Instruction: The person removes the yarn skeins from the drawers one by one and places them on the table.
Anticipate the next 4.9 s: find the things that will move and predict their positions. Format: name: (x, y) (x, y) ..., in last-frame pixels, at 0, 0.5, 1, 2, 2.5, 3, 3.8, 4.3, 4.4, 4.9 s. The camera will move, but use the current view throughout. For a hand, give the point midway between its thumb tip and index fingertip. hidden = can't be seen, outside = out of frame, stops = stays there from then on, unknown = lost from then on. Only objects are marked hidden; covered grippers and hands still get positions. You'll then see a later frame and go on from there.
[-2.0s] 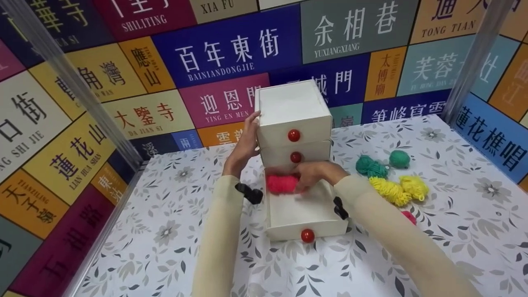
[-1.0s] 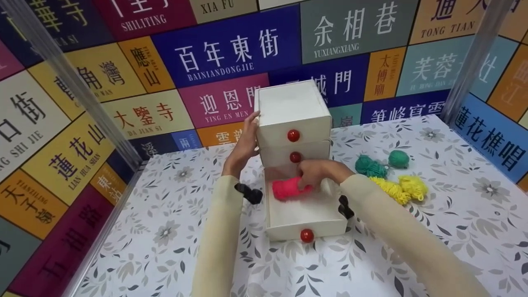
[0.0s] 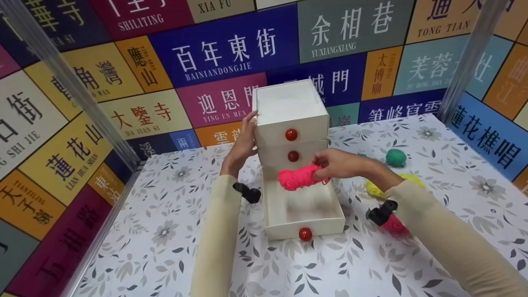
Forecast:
long neon pink-red yarn skein: (301, 177) (324, 183) (358, 194) (416, 206) (434, 214) (440, 217) stops
right hand: (318, 170) (342, 177) (375, 187) (433, 202) (453, 211) (455, 216) (414, 188) (358, 203) (350, 208) (326, 229)

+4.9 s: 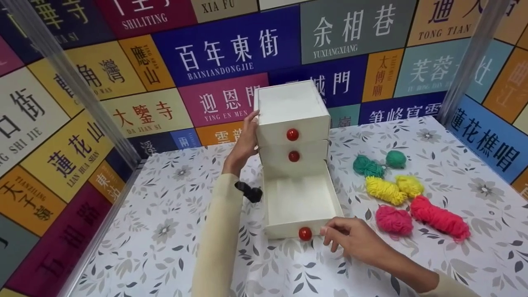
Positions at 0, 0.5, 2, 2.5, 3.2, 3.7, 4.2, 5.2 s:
cream drawer with red knob: (301, 209) (302, 209) (297, 192) (297, 187) (297, 184) (296, 180) (295, 175) hidden
right hand: (326, 228) (315, 231) (299, 208) (299, 201) (299, 195) (298, 187) (298, 177) unknown

